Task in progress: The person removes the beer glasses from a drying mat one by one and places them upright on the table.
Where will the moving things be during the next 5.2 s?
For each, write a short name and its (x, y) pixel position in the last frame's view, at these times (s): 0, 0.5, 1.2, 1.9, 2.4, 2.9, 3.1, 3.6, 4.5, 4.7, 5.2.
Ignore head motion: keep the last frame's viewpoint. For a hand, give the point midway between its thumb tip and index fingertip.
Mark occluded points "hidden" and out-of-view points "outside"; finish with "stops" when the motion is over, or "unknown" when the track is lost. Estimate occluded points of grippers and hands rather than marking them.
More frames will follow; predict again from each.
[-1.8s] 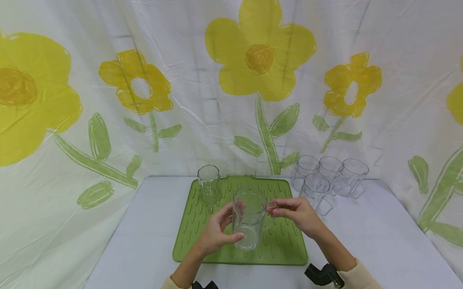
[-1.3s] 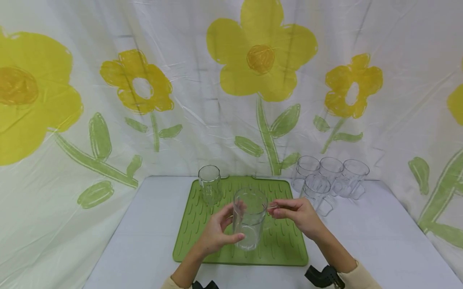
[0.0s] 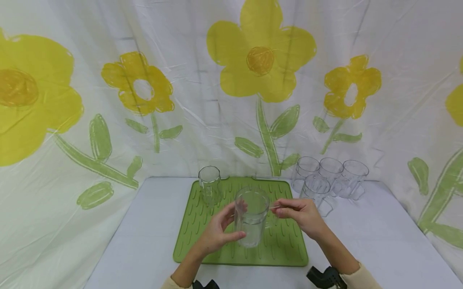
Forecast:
clear glass beer mug: (251, 218) (255, 214) (269, 195) (287, 179) (305, 174) (323, 171) (334, 170) (351, 173) (358, 186) (356, 191) (347, 198)
left hand: (242, 217) (242, 215) (231, 215) (213, 220) (200, 227) (193, 230) (191, 233) (186, 238) (183, 243) stops
right hand: (271, 208) (276, 206) (292, 192) (310, 183) (329, 180) (350, 176) (361, 178) (378, 181) (381, 197) (377, 200) (367, 207)

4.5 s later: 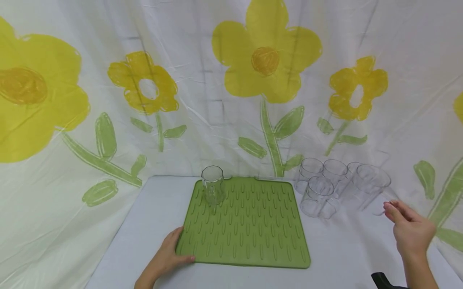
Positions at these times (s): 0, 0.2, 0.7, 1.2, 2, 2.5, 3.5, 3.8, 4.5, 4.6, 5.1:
clear glass beer mug: (362, 189) (360, 193) (351, 201) (345, 202) stops
right hand: (386, 200) (381, 203) (371, 210) (365, 215) (357, 216) (369, 213) (313, 191) (291, 184) (245, 192) (241, 193) (220, 199)

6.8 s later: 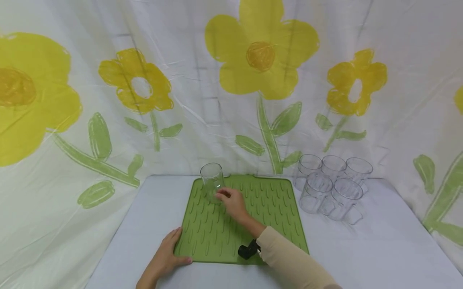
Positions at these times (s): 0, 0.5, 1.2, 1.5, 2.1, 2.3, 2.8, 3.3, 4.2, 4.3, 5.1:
clear glass beer mug: (213, 183) (217, 183) (220, 183) (222, 183) (228, 183) (230, 183) (237, 180) (247, 179) (256, 192) stops
right hand: (213, 195) (223, 191) (229, 188) (231, 189) (239, 188) (242, 187) (251, 185) (263, 187) (273, 200) stops

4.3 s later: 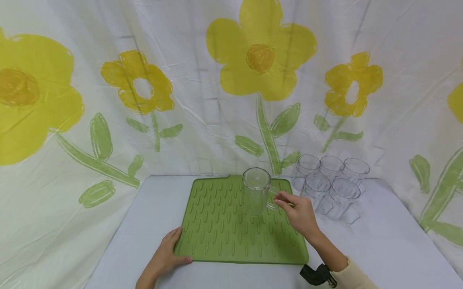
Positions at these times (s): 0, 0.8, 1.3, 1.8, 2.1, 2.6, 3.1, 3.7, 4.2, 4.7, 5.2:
clear glass beer mug: (255, 192) (256, 192) (256, 191) (255, 188) (254, 187) (252, 186) (251, 185) (248, 192) (245, 195) (244, 198) (242, 202)
left hand: (183, 244) (183, 244) (183, 244) (186, 232) (192, 224) (199, 209) (205, 201) (214, 196) (221, 194) (224, 190) (230, 195)
right hand: (272, 200) (273, 200) (274, 199) (273, 197) (273, 197) (272, 198) (270, 198) (268, 203) (265, 204) (264, 209) (262, 212)

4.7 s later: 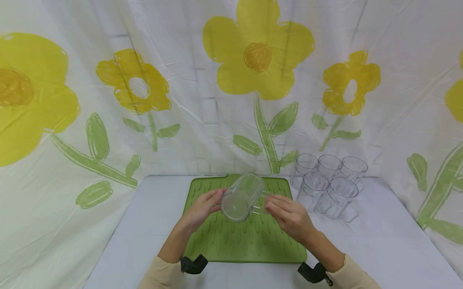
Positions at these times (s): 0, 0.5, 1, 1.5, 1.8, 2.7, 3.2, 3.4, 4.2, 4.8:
clear glass beer mug: (242, 197) (240, 201) (239, 202) (240, 203) (240, 202) (237, 199) (236, 198) (236, 200) (242, 209) (245, 214)
left hand: (222, 190) (229, 195) (230, 196) (231, 197) (231, 196) (230, 200) (228, 199) (229, 200) (234, 211) (236, 217)
right hand: (262, 208) (260, 212) (260, 213) (259, 212) (258, 212) (256, 213) (261, 197) (263, 194) (263, 194) (265, 203)

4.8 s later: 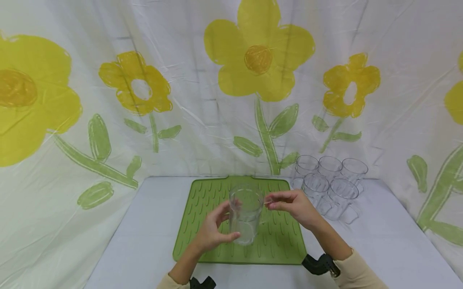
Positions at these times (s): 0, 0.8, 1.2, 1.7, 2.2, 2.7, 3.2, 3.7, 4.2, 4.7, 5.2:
clear glass beer mug: (245, 214) (247, 215) (247, 215) (248, 214) (252, 211) (257, 201) (274, 185) (292, 171) (307, 166) (326, 161) (349, 159)
left hand: (237, 217) (237, 218) (238, 218) (239, 218) (239, 216) (236, 216) (227, 215) (217, 217) (207, 223) (196, 228) (188, 234)
right hand: (266, 203) (267, 205) (266, 204) (267, 205) (272, 202) (278, 196) (296, 182) (316, 175) (330, 171) (351, 168) (375, 168)

